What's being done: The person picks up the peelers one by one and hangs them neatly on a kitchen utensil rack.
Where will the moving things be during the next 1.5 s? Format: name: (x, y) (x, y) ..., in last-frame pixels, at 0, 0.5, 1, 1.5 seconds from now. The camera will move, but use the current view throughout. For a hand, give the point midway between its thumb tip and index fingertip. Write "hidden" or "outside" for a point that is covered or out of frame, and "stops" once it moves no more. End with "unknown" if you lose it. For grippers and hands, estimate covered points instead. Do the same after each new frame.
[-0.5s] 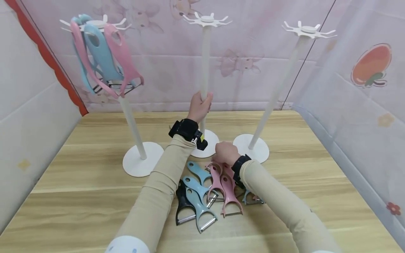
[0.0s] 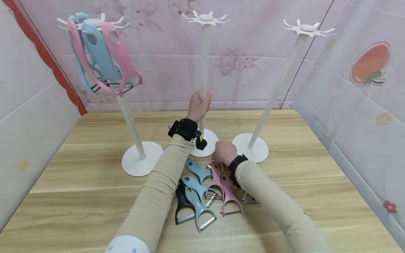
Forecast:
pink peeler: (213, 164) (216, 163) (218, 141) (226, 120)
right hand: (216, 154) (218, 153) (216, 141) (224, 121)

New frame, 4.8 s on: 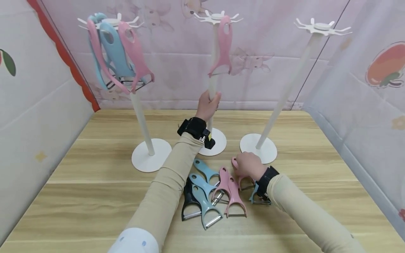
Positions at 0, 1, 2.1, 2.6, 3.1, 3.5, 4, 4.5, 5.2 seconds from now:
pink peeler: (242, 176) (245, 111) (238, 40) (235, 43) stops
right hand: (235, 168) (240, 115) (234, 45) (234, 54) (225, 144) (221, 176) (227, 177) (234, 184) (233, 182)

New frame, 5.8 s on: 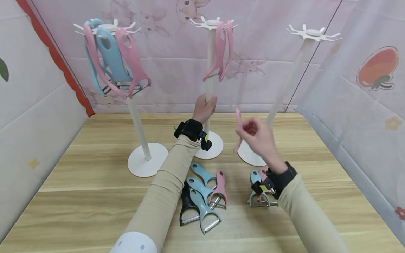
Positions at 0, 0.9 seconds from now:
pink peeler: (240, 130) (244, 49)
right hand: (236, 129) (241, 45)

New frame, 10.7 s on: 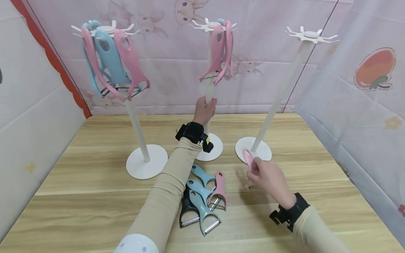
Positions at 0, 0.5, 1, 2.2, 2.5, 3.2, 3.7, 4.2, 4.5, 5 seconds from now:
pink peeler: (251, 166) (236, 131) (222, 79) (203, 53) stops
left hand: (212, 103) (213, 103) (213, 102) (211, 102) (212, 103) (213, 103) (212, 104) (203, 122) (199, 139) (190, 153)
right hand: (249, 171) (233, 138) (219, 94) (205, 86) (212, 107) (231, 134) (233, 143) (240, 148) (255, 142) (272, 104)

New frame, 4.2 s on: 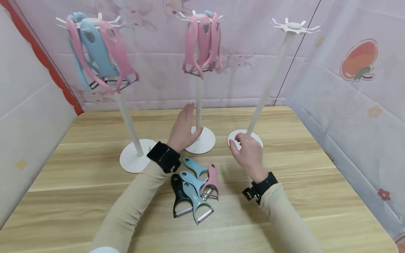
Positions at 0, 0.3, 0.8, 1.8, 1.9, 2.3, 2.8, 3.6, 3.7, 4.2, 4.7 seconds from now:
pink peeler: (212, 182) (212, 182) (212, 182) (212, 182) (212, 182) (214, 179) (216, 180) (230, 114) (235, 103) (266, 50) (273, 49)
left hand: (195, 115) (191, 132) (182, 146) (204, 172) (211, 176) (213, 187) (216, 182) (232, 123) (237, 113) (266, 68) (271, 65)
right hand: (231, 140) (245, 134) (261, 96) (252, 99) stops

